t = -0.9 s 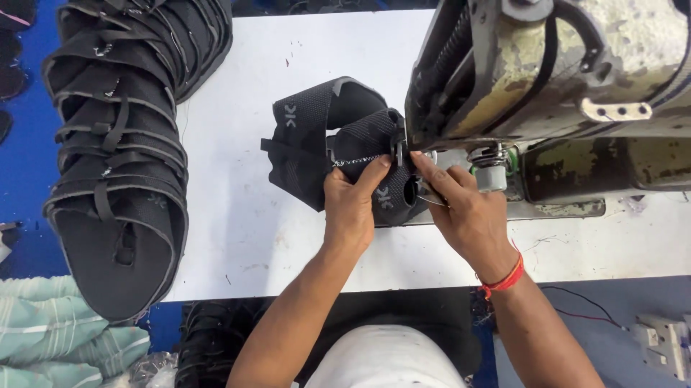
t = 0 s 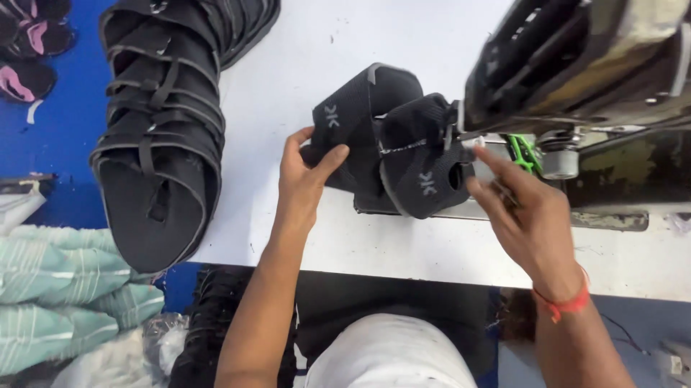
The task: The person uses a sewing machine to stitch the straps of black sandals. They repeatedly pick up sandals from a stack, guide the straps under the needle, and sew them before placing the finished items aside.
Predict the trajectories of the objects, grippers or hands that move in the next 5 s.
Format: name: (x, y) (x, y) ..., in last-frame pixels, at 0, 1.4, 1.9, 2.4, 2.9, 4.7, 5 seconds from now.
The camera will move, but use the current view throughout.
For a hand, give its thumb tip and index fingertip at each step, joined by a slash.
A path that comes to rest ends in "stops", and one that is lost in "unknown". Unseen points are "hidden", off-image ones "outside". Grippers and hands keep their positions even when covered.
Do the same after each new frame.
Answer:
black sandal upper with grey logo: (351, 121) (337, 140) (341, 1) hidden hidden hidden hidden
black sandal upper with grey logo and white stitching: (421, 157) (421, 157) (421, 157) (453, 160) (445, 144) (452, 207) (495, 197)
small thread snips: (503, 194) hidden (420, 248) (464, 225) (469, 219) hidden hidden
left hand: (344, 147)/(323, 131) (346, 184)/(329, 172) (362, 114)/(342, 116) (416, 185)/(425, 171) (404, 167)/(411, 159) (460, 185)/(445, 151) (479, 173)/(450, 156)
right hand: (477, 188)/(480, 149) (379, 185)/(405, 182) (414, 248)/(416, 226) (467, 209)/(460, 184) (469, 192)/(464, 181) unknown

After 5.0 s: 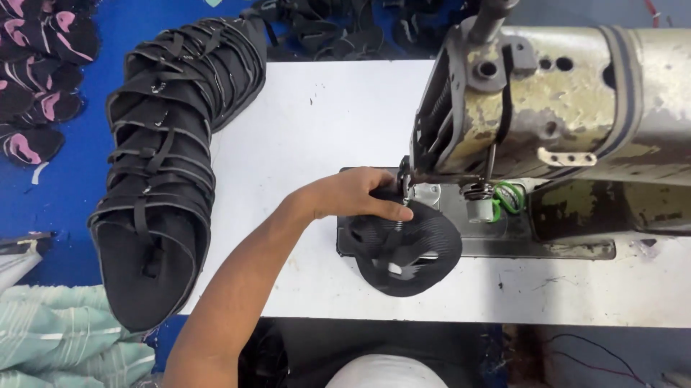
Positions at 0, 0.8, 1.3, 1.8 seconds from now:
black sandal upper with grey logo and white stitching: (402, 246) (404, 263) (402, 241) (384, 230)
left hand: (407, 224)/(392, 210) (408, 231)/(403, 215) (403, 242)/(401, 237) (387, 247)/(381, 226)

